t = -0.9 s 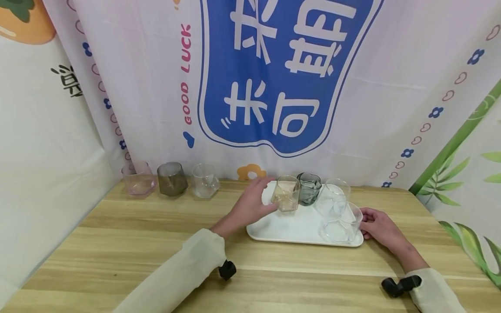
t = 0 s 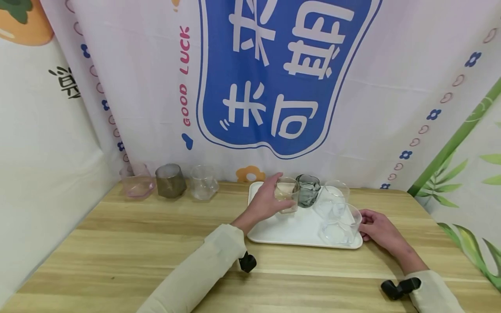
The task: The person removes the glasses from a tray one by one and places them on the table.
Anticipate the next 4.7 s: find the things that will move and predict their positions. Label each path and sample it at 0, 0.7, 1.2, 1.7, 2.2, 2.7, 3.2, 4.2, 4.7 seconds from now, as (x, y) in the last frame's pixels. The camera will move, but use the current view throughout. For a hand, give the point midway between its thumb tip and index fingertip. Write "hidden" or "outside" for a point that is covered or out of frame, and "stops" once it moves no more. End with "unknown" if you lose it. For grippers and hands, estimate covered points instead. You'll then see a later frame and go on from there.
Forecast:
pale amber faceted glass: (287, 196) (286, 196) (285, 196) (279, 196) (270, 192) (258, 187) (246, 185) (237, 183) (237, 184)
left hand: (282, 187) (283, 189) (281, 189) (275, 188) (267, 185) (254, 179) (242, 177) (232, 174) (232, 175)

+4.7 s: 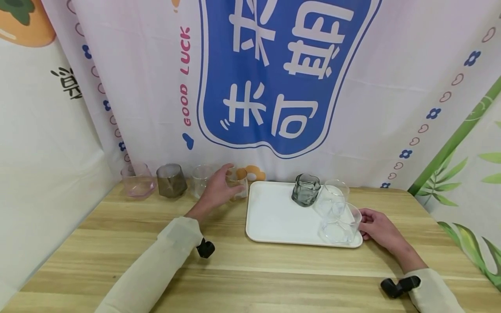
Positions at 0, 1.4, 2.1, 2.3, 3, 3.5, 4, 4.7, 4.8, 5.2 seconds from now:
left hand: (232, 175) (244, 171) (297, 204) (309, 209) (335, 211) (339, 214) (339, 215) (339, 215) (338, 215) (333, 214)

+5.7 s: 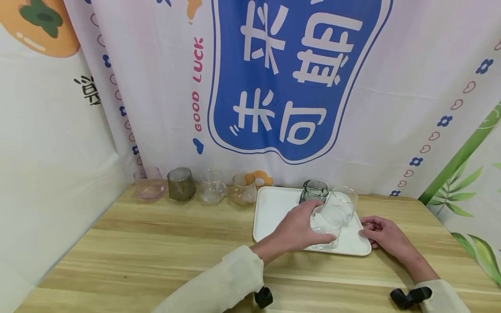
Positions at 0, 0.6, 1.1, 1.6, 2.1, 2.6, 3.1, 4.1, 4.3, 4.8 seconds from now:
clear faceted glass: (326, 226) (297, 226) (263, 217) (235, 212) (202, 209) (175, 207) (162, 205) (157, 204) stops
left hand: (322, 219) (294, 219) (259, 210) (230, 204) (199, 199) (173, 196) (161, 194) (154, 194) stops

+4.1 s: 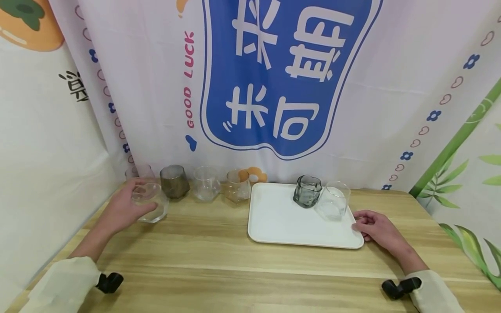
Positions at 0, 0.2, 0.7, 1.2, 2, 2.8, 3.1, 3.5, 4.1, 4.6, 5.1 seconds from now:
left hand: (146, 192) (147, 192) (148, 191) (174, 190) (247, 204) (288, 196) (293, 187) (300, 183) (303, 184) (302, 186) (300, 192)

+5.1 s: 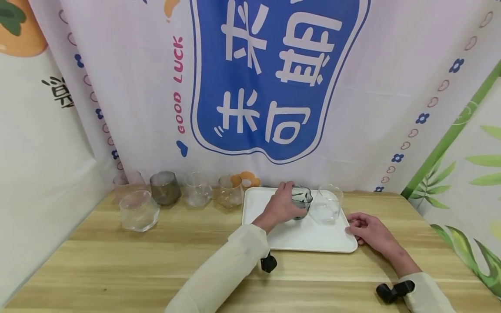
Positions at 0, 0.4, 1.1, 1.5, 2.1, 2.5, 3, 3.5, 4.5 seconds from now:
dark gray textured glass: (300, 203) (296, 206) (284, 211) (272, 216) (247, 218) (223, 216) (198, 217) (183, 216) (175, 216)
left hand: (293, 196) (289, 200) (280, 205) (270, 210) (246, 211) (223, 208) (198, 209) (183, 209) (175, 208)

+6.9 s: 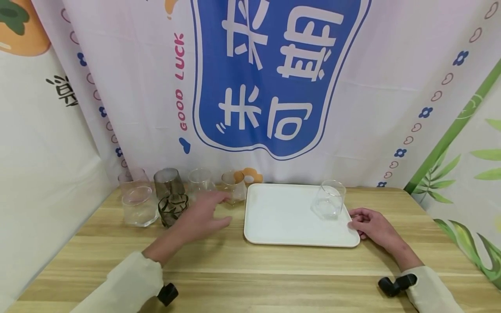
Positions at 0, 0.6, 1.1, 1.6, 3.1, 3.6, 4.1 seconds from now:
clear faceted glass: (330, 199) (330, 199) (330, 199) (330, 199) (329, 200) (326, 206) (318, 210)
left hand: (226, 208) (262, 219) (293, 216) (307, 206) (324, 192) (321, 199) (313, 203)

